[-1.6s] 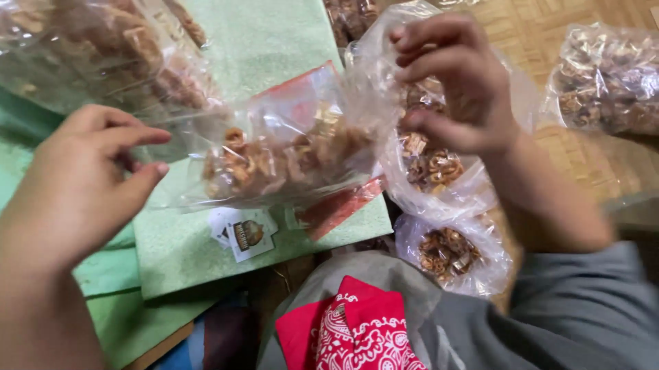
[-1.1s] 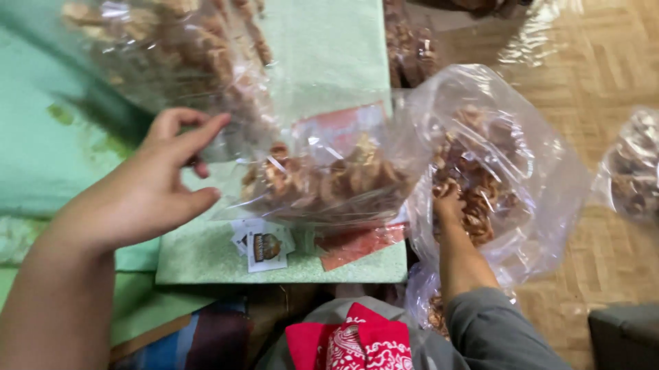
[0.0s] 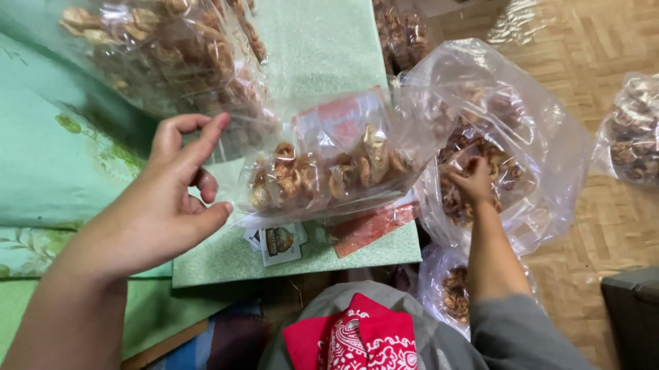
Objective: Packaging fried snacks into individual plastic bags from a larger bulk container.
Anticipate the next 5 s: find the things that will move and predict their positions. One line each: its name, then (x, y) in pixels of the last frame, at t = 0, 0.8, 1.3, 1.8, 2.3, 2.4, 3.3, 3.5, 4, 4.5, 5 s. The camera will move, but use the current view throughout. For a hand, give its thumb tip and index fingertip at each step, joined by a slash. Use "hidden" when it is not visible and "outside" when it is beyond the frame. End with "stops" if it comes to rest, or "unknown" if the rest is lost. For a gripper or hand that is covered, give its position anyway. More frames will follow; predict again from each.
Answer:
large clear bag filled with snack packets: (324, 173) (283, 200) (283, 197) (307, 173) (309, 188) (309, 188) (281, 207) (284, 218) (281, 218) (280, 224) (266, 213)
small packet of fried snacks: (465, 164) (228, 155) (242, 190) (253, 176) (263, 192) (263, 193) (235, 209) (233, 217) (230, 220) (230, 218) (218, 210)
small packet of fried snacks: hidden hidden hidden hidden hidden hidden hidden (296, 154) (283, 192) (256, 171) (275, 209)
left hand: (230, 214)/(226, 111) (230, 232)/(227, 139) (201, 237)/(190, 124) (197, 207)/(190, 113) (215, 223)/(201, 129) (217, 225)/(204, 130) (208, 244)/(184, 141) (208, 244)/(191, 145) (202, 253)/(189, 147) (201, 246)/(186, 146) (186, 238)/(178, 143)
right hand: (444, 176)/(461, 163) (223, 166)/(219, 137) (317, 215)/(300, 169) (465, 189)/(480, 184) (472, 210)/(474, 201) (470, 211)/(475, 204) unknown

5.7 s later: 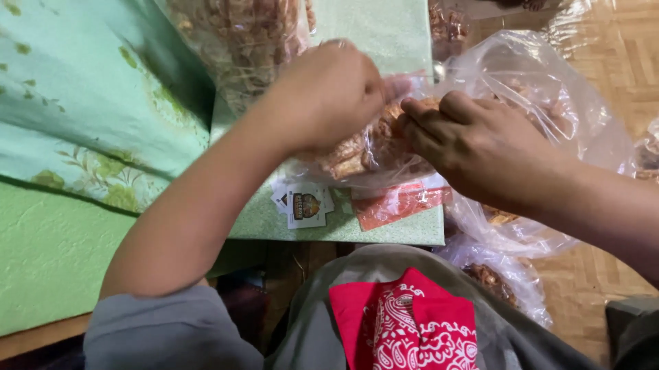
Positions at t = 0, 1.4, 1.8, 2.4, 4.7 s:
large clear bag filled with snack packets: (381, 139) (401, 128) (364, 117) (374, 164) (480, 118)
left hand: (414, 93)/(355, 118) (344, 150)/(392, 132) (295, 103)/(294, 68) (298, 175)/(292, 157) (429, 134)/(454, 85)
right hand: (441, 140)/(419, 134) (406, 112)/(451, 86) (391, 43)/outside (357, 151)/(363, 127) (576, 14)/(580, 20)

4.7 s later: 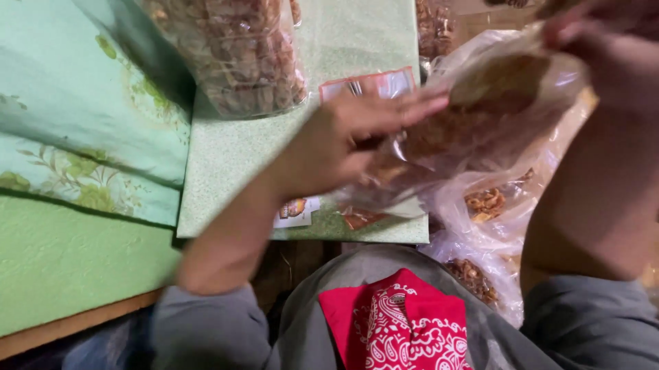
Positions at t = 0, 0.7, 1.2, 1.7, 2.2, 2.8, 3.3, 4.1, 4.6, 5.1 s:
large clear bag filled with snack packets: (463, 128) (231, 67) (202, 43) (224, 36) (221, 52) (231, 45) (218, 34) (231, 13) (226, 44) (226, 44)
right hand: (559, 26)/(563, 31) outside (253, 124)/(255, 84) (272, 128)/(264, 99) (265, 127)/(248, 110) (248, 112)/(230, 93) (247, 96)/(229, 62) (255, 71)/(235, 30) (274, 117)/(260, 81) (365, 162)/(367, 144)

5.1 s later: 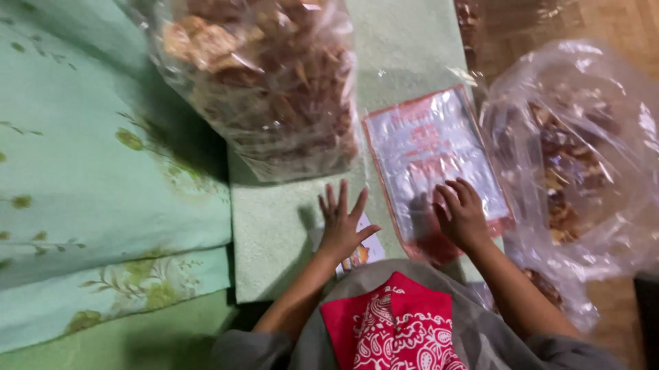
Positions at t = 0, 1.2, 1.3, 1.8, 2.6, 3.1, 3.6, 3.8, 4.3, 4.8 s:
clear plastic packaging bag: hidden (437, 173) (439, 172) (439, 173) (473, 200) (476, 231) (483, 257) (480, 248) (408, 204) (463, 202)
left hand: (382, 228)/(367, 192) (479, 257)/(464, 239) (479, 248)/(467, 235) (446, 220)/(439, 224) (478, 218)/(476, 212) (601, 318)/(596, 336) (475, 231)/(449, 194) (435, 232)/(424, 220) (348, 179)/(341, 178) (518, 213)/(523, 202)
right hand: (432, 204)/(435, 187) (479, 201)/(482, 204) (475, 203)/(477, 205) (480, 269)/(494, 264) (495, 253)/(491, 248) (416, 208)/(440, 162) (421, 223)/(429, 174) (429, 250)/(445, 175) (477, 273)/(461, 251) (530, 256)/(522, 246)

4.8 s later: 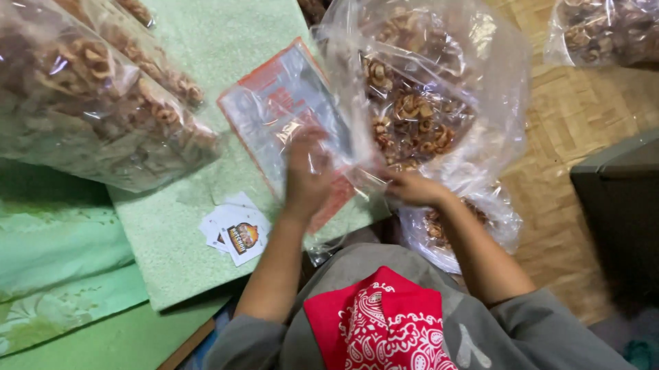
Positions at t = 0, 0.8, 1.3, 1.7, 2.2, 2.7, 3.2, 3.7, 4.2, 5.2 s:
clear plastic packaging bag: (319, 154) (292, 148) (292, 148) (292, 148) (292, 148) (292, 148) (292, 148) (292, 148) (292, 148) (320, 181)
bunch of small fried snack packets: hidden (420, 110) (348, 140) (382, 147) (344, 133) (394, 148) (394, 141) (408, 154) (430, 164) (341, 183)
left hand: (325, 153)/(323, 141) (402, 154)/(373, 125) (364, 148)/(353, 138) (376, 162)/(365, 120) (342, 144)/(304, 107) (385, 169)/(379, 107) (400, 159)/(383, 126) (424, 170)/(394, 141) (403, 231)/(364, 165) (388, 202)/(415, 169)
right hand: (381, 188)/(378, 180) (422, 126)/(431, 120) (377, 135)/(387, 127) (412, 157)/(410, 138) (410, 131)/(415, 113) (408, 141)/(411, 128) (412, 166)/(416, 101) (405, 181)/(401, 133) (444, 175)/(435, 130) (365, 195)/(378, 155)

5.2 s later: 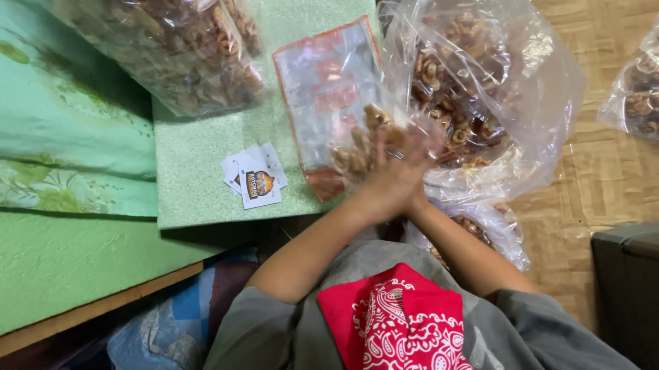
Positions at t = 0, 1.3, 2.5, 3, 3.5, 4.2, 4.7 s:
clear plastic packaging bag: (345, 154) (342, 140) (333, 121) (346, 111) (368, 66) stops
bunch of small fried snack packets: (369, 146) (335, 80) (321, 75) (331, 64) stops
small packet of fried snacks: hidden hidden hidden (425, 141) (519, 72) hidden hidden
large translucent bulk sack of snacks: (479, 92) (479, 92) (479, 92) (479, 92) (479, 92) (476, 111) (451, 121)
left hand: (407, 178)/(442, 152) (315, 180)/(304, 168) (330, 112)/(307, 99) (342, 93)/(319, 71) (476, 99)/(467, 61) (436, 37)/outside (447, 17)/(435, 18)
right hand: (385, 171)/(410, 136) (306, 105)/(336, 74) (423, 184)/(401, 175) (423, 140)/(425, 126) (548, 83)/(545, 76) (498, 91)/(533, 59) (509, 62)/(506, 78)

